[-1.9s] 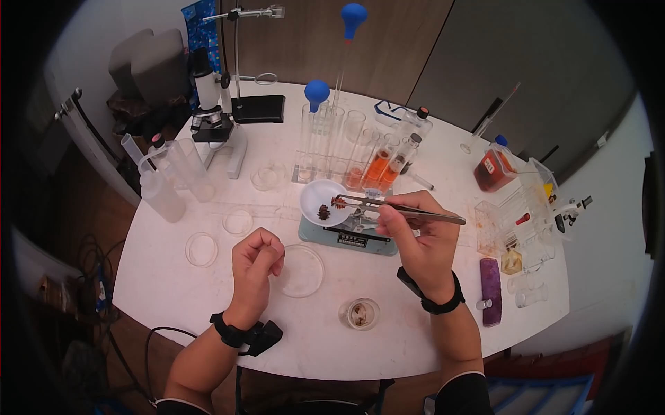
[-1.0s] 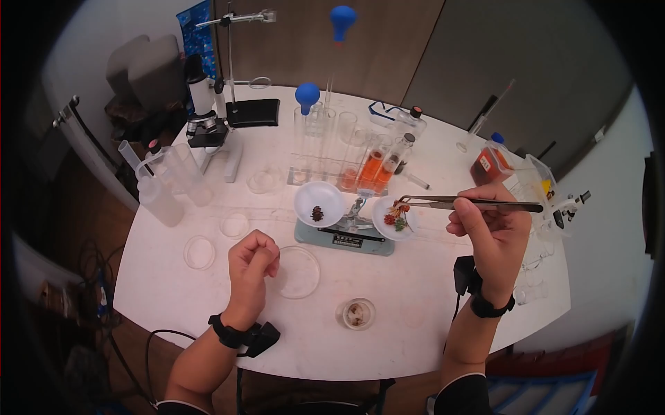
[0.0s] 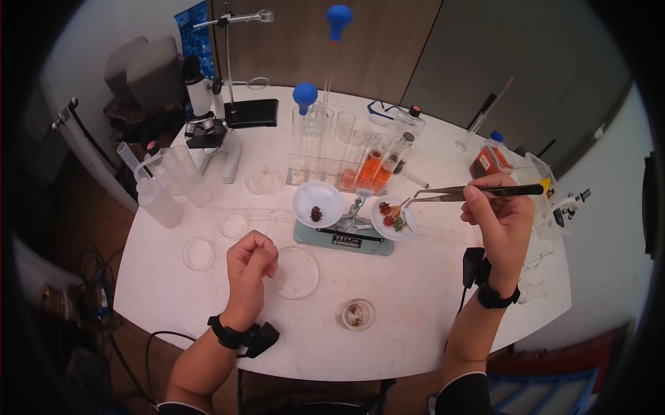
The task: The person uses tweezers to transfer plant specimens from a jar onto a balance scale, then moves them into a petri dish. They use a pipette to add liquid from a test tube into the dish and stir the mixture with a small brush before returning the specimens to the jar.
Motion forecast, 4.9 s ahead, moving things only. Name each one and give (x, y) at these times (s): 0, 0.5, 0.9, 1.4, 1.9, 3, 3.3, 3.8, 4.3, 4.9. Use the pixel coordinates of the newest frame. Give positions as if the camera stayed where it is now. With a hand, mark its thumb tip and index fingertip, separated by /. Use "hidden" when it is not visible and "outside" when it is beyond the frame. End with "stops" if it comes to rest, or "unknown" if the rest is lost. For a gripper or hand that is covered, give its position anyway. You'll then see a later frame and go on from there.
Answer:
metal tweezers: (473, 193) (462, 196) (447, 199) (440, 200) (430, 200) (503, 192) (471, 187) (461, 186) stops
red dried flower: (388, 220) (388, 220) (388, 220) (388, 221) (344, 203) (325, 208) stops
right hand: (470, 189)/(471, 189) (452, 192)/(456, 200) (437, 196)/(442, 200) (429, 199)/(433, 204) (422, 198)/(424, 195) (512, 186)/(510, 187) (470, 180)/(470, 187) (455, 180)/(456, 189) stops

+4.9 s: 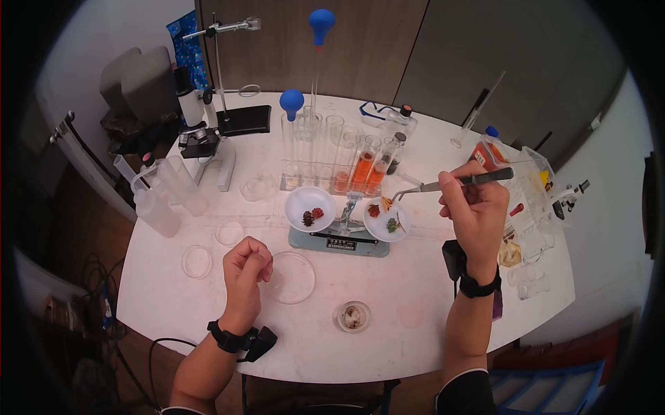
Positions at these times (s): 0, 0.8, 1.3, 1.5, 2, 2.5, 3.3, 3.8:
metal tweezers: (452, 183) (425, 181) (443, 181) (461, 187) (360, 175) (330, 173) (466, 190) (447, 195)
yellow dried flower with stem: (387, 203) (386, 203) (394, 200) (395, 190) (313, 203) (293, 209) stops
right hand: (446, 176)/(446, 186) (417, 176)/(417, 186) (435, 173)/(433, 183) (457, 178)/(456, 184) (339, 173)/(347, 185) (316, 171)/(327, 183) (456, 185)/(459, 197) (437, 195)/(444, 206)

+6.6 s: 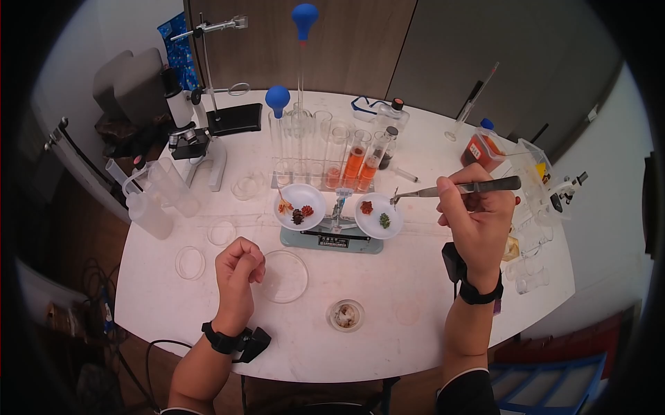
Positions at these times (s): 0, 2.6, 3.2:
metal tweezers: (457, 189) (420, 195) (419, 197)
thin brown plant stem: (395, 198) (375, 219) (375, 220)
right hand: (444, 181)/(447, 194) (407, 194)/(414, 206) (405, 194)/(413, 207)

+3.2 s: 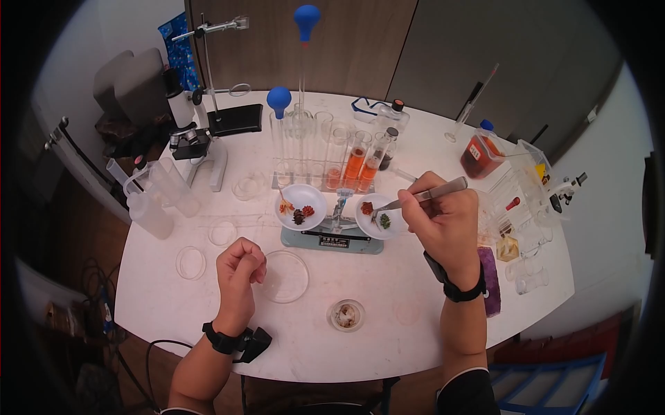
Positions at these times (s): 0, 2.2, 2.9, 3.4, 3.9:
metal tweezers: (420, 197) (417, 196) (434, 195) (439, 197) (415, 191)
thin brown plant stem: (376, 220) (376, 220) (381, 216) (381, 212) (330, 205)
right hand: (406, 194)/(413, 207) (403, 194)/(410, 206) (419, 191)/(425, 203) (422, 190)/(427, 203) (394, 185)/(396, 192)

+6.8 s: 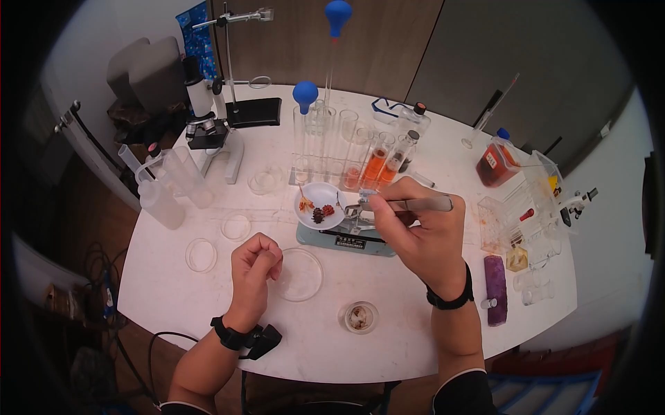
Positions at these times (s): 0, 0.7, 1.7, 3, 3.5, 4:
metal tweezers: (398, 205) (421, 203) (466, 197) (454, 166) (443, 178) (413, 199)
right hand: (376, 201)/(382, 206) (398, 196)/(403, 199) (476, 194)/(472, 174) (489, 180)/(479, 159) (477, 179)/(452, 165) (399, 192)/(402, 192)

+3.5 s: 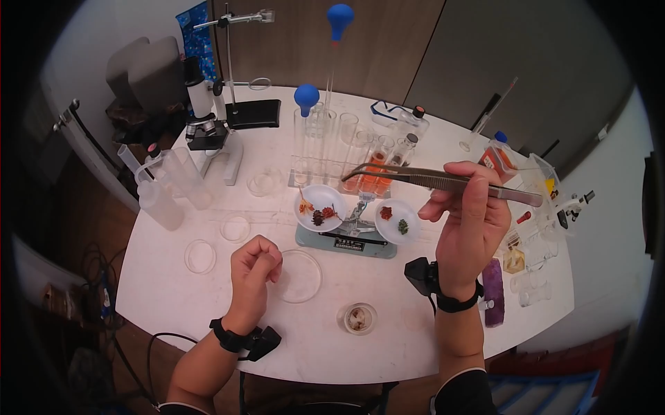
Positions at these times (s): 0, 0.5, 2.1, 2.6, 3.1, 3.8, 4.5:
metal tweezers: (443, 182) (414, 202) (400, 204) (405, 207) (468, 212) (479, 194) (433, 312)
thin brown plant stem: (337, 214) (337, 214) (338, 215) (340, 212) (374, 201) (404, 199) (368, 322)
right hand: (477, 183)/(452, 169) (400, 195)/(402, 195) (383, 200)/(383, 199) (388, 201)/(387, 195) (470, 198)/(462, 196) (475, 185)/(471, 189) (406, 313)/(403, 314)

